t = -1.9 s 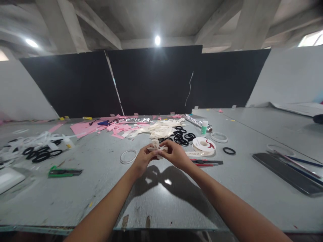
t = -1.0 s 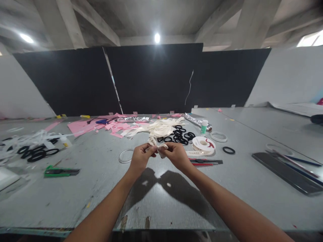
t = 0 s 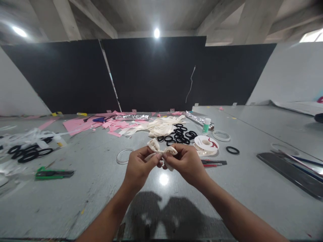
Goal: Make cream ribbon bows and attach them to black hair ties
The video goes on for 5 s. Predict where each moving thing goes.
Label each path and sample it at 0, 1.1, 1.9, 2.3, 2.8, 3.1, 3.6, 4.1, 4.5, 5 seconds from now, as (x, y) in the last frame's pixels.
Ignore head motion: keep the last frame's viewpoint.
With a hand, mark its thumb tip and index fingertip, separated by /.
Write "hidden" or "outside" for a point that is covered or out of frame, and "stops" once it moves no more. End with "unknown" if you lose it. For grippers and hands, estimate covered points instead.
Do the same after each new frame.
cream ribbon bow: (163, 152) (166, 154) (168, 154) (167, 153) (167, 153) (168, 153) stops
left hand: (161, 154)/(161, 158) (159, 158)/(161, 155) (161, 161)/(164, 158) (158, 157)/(160, 157) (159, 156)/(161, 157) (161, 157)/(163, 157) (160, 157)/(164, 156) (161, 158)/(166, 156) stops

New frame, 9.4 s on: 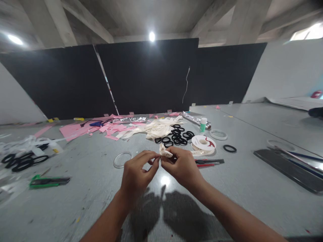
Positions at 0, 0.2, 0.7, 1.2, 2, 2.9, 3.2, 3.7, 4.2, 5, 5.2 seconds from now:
right hand: (165, 160)/(164, 161) (164, 160)/(164, 162) (160, 157)/(160, 161) (162, 159)/(164, 163) (163, 159)/(162, 161) (163, 159)/(163, 162) (161, 158)/(162, 161) (159, 155)/(161, 159) (161, 157)/(163, 161) (158, 156)/(160, 160) (159, 156)/(160, 160)

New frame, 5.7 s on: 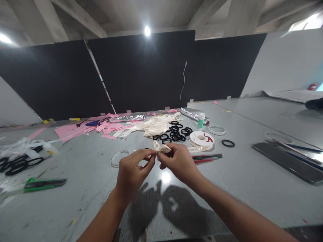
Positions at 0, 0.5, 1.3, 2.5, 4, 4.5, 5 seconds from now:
cream ribbon bow: (160, 148) (161, 149) (158, 150) (155, 157) (151, 164) stops
left hand: (154, 157)/(157, 154) (156, 156)/(157, 155) (152, 154)/(153, 153) (149, 152)/(153, 156) (155, 153)/(155, 154) (151, 152)/(150, 152) (158, 156)/(158, 156)
right hand: (159, 156)/(160, 158) (160, 155)/(161, 159) (154, 153)/(155, 155) (154, 158)/(155, 164) (155, 152)/(158, 157) (158, 148)/(161, 154) (159, 152)/(160, 155)

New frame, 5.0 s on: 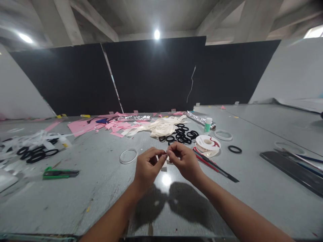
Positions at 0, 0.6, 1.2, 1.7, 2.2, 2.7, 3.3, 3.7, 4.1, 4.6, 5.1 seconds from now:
left hand: (167, 156)/(167, 156) (165, 154)/(166, 155) (165, 154)/(166, 156) (164, 153)/(164, 155) (165, 155)/(165, 154) (164, 154)/(164, 154) (163, 154)/(163, 156) (163, 152)/(162, 153) (161, 152)/(163, 151) (161, 150)/(160, 151) (157, 150)/(159, 147)
right hand: (168, 152)/(168, 155) (167, 153)/(167, 156) (166, 153)/(167, 155) (167, 147)/(169, 152) (166, 149)/(167, 155) (166, 153)/(166, 155) (165, 150)/(167, 154) (177, 149)/(174, 149) (174, 144)/(170, 144) (167, 155)/(165, 152) (163, 156)/(162, 152)

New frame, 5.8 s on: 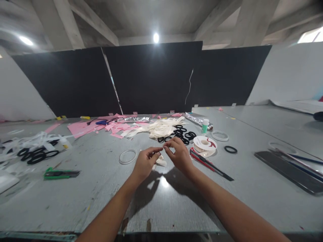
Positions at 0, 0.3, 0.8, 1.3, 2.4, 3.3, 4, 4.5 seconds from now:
cream ribbon bow: (159, 161) (159, 161) (157, 160) (157, 149) (157, 150) stops
black hair tie: hidden (150, 153) (154, 156) (158, 157) (159, 157) hidden (160, 158) (158, 158)
left hand: (161, 153)/(163, 149) (152, 150)/(152, 149) (154, 164)/(152, 159) (160, 151)/(159, 147) (162, 151)/(163, 151) (165, 156)/(163, 155) (160, 150)/(161, 153) (161, 151)/(161, 153)
right hand: (166, 146)/(164, 147) (164, 147)/(164, 150) (161, 154)/(161, 157) (160, 151)/(160, 155) (163, 150)/(162, 153) (162, 152)/(163, 155) (163, 148)/(163, 155) (160, 154)/(162, 156)

